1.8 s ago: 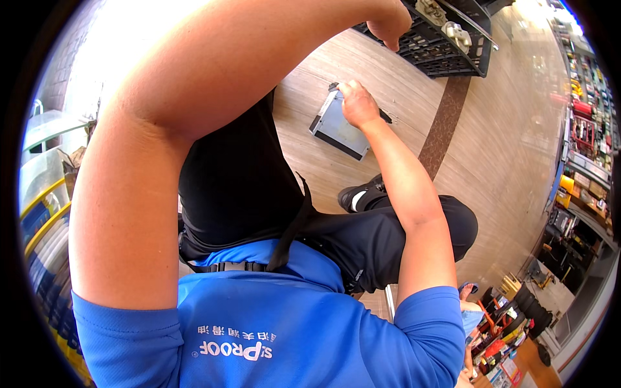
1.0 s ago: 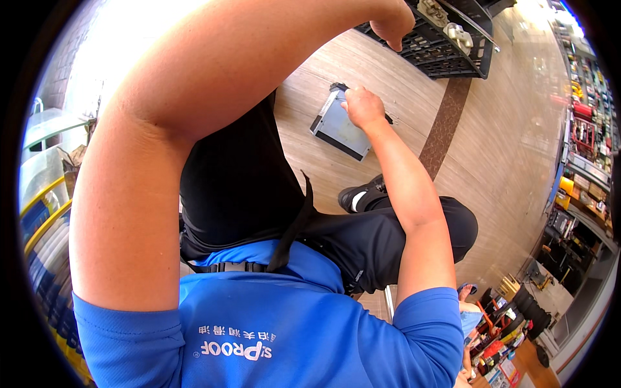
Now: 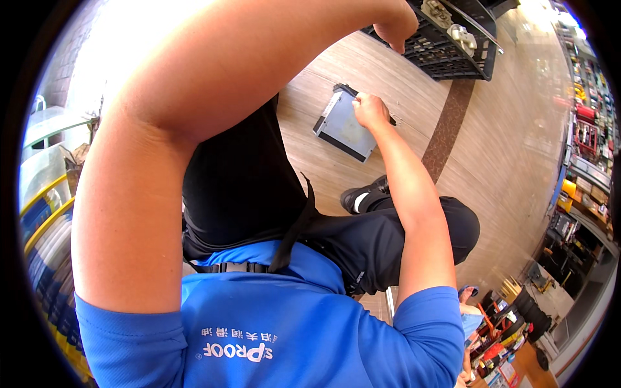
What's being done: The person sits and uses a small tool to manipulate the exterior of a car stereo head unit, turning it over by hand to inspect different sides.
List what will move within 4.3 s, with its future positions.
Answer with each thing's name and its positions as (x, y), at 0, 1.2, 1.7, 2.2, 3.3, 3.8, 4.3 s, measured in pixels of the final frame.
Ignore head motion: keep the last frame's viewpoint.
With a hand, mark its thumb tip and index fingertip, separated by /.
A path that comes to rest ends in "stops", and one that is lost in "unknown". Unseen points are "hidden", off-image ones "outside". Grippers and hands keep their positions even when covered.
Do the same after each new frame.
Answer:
right hand: (354, 104)/(358, 102) (342, 95)/(342, 96) stops

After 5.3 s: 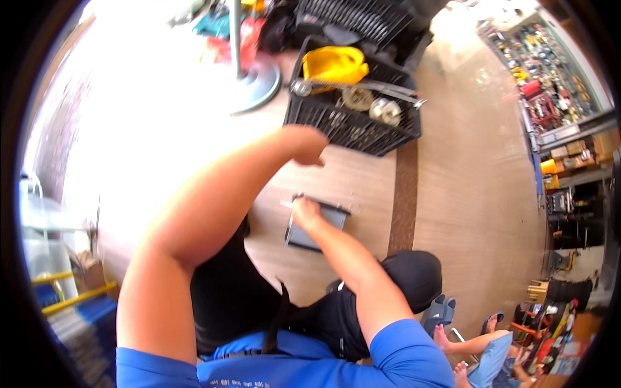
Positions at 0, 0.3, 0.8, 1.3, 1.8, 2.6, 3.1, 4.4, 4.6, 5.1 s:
small green-handled screwdriver: (292, 206) (288, 206) (288, 204) (287, 204) (288, 205) (288, 203) (288, 205) (354, 210) (352, 210) (351, 214)
left hand: (315, 168)/(314, 150) (314, 168)/(315, 147) (313, 168)/(312, 148) (314, 168)/(314, 148) (314, 167)/(313, 148) (313, 167)/(314, 147) (313, 168)/(315, 147) (319, 181)/(325, 160) (318, 177)/(325, 156) (320, 168)/(320, 149)
right hand: (295, 208)/(296, 209) (294, 207)/(293, 209) (294, 207)/(294, 208) (294, 207)/(294, 207) (295, 207)/(295, 208) (295, 208)/(295, 207) (295, 211)/(294, 210) (347, 216)/(348, 218) (345, 215)/(348, 216) (346, 223)/(348, 224)

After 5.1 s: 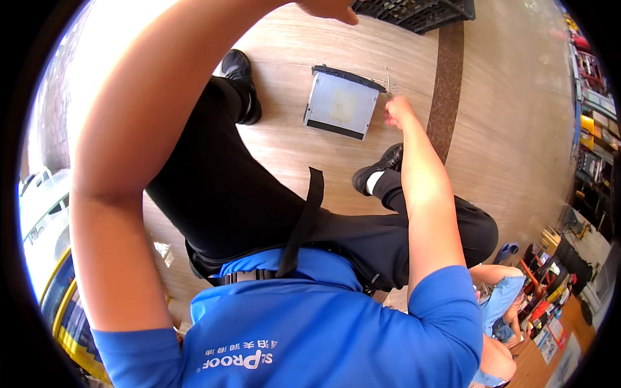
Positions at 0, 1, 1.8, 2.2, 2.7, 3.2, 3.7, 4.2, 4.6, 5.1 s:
car stereo head unit: (343, 102) (343, 102) (343, 102) (343, 102) (345, 100) (343, 103) (344, 100) (322, 85) (339, 97) (341, 97)
gray metal stereo cover plate: (342, 105) (342, 105) (342, 105) (342, 105) (345, 102) (343, 105) (344, 103) (323, 88) (340, 100) (341, 100)
left hand: (351, 22)/(350, 1) (346, 10)/(333, 1) (354, 13)/(339, 1) (358, 18)/(343, 3) (365, 24)/(359, 6) (355, 14)/outside (338, 36)/(335, 16) (315, 109)/(309, 110) (301, 102)/(302, 110) (304, 98)/(304, 110)
right hand: (383, 104)/(385, 106) (360, 117)/(366, 127) (371, 115)/(371, 131) (392, 82)/(391, 90) (358, 118)/(347, 123) (362, 120)/(352, 126) (378, 131)/(362, 129) (365, 121)/(355, 123) (365, 125)/(357, 125) (363, 118)/(355, 125)

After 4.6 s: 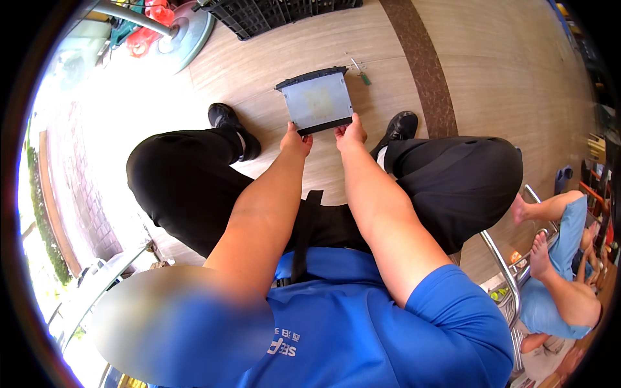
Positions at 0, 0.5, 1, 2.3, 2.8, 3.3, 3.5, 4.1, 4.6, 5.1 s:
car stereo head unit: (316, 101) (317, 101) (318, 97) (303, 72) (308, 69) (306, 66) (304, 65) (314, 65) (302, 75) (298, 69)
gray metal stereo cover plate: (317, 103) (318, 103) (320, 99) (300, 59) (303, 55) (301, 54) (298, 53) (310, 55) (303, 64) (300, 59)
small green-handled screwdriver: (363, 75) (363, 75) (363, 75) (363, 75) (363, 75) (363, 75) (363, 75) (363, 75) (360, 74) (364, 61)
left hand: (290, 121)/(297, 127) (289, 116)/(296, 127) (289, 111)/(295, 123) (268, 72)/(268, 69) (279, 70)/(270, 63) (286, 69)/(278, 66) (288, 69)/(280, 66) (284, 67)/(273, 63) (267, 74)/(267, 70) (280, 66)/(265, 63)
right hand: (355, 113)/(350, 117) (350, 108)/(347, 118) (350, 108)/(346, 116) (320, 69)/(333, 60) (319, 66)/(331, 54) (296, 68)/(303, 59) (295, 67)/(302, 60) (383, 65)/(388, 71) (361, 86)/(367, 82) (368, 72)/(367, 76)

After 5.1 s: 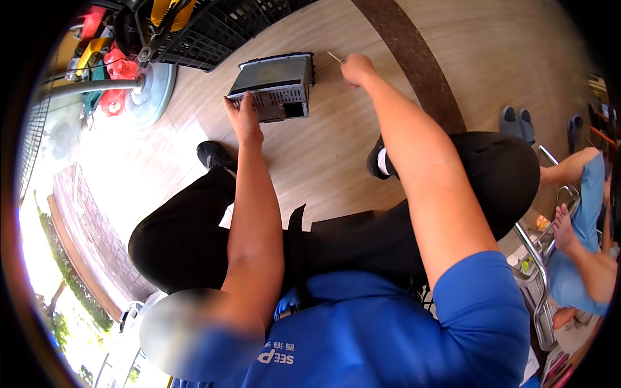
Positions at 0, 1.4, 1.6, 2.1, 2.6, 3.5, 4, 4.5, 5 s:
car stereo head unit: (273, 85) (286, 84) (289, 83) (289, 84) (287, 86) (280, 88) (274, 90) (266, 92) (276, 90)
gray metal stereo cover plate: (272, 74) (275, 69) (279, 69) (278, 69) (277, 72) (275, 73) (275, 76) (275, 79) (289, 83)
small green-handled screwdriver: (340, 60) (320, 86) (323, 88) (326, 85) (323, 87) (319, 87) (335, 81) (305, 90) (312, 89)
left hand: (251, 90)/(237, 89) (275, 87)/(222, 85) (278, 89)/(224, 85) stops
right hand: (349, 68)/(349, 73) (324, 90)/(328, 89) (319, 86)/(326, 93) (336, 92)/(336, 91) (327, 92)/(331, 89) (323, 87)/(328, 90) (337, 91)/(344, 86) (309, 95)/(312, 90) (313, 96)/(317, 93)

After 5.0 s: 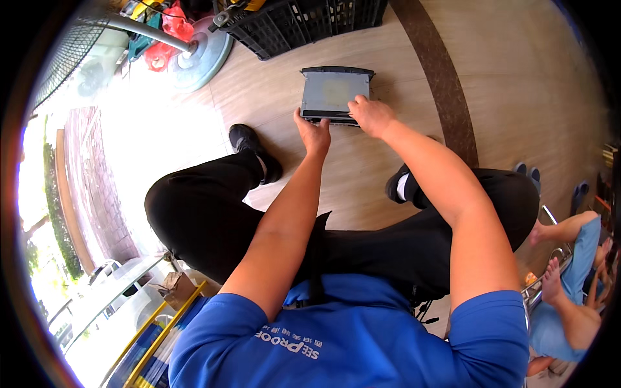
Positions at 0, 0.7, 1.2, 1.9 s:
gray metal stereo cover plate: (335, 94) (337, 101) (330, 109) (424, 59)
small green-handled screwdriver: (357, 105) (370, 112) (363, 121) (446, 70)
left hand: (326, 117)/(299, 107) (310, 118)/(311, 123) (297, 125)/(301, 126) (215, 63)/(213, 44)
right hand: (354, 112)/(358, 110) (356, 112)/(363, 122) (350, 123)/(356, 131) (430, 68)/(432, 65)

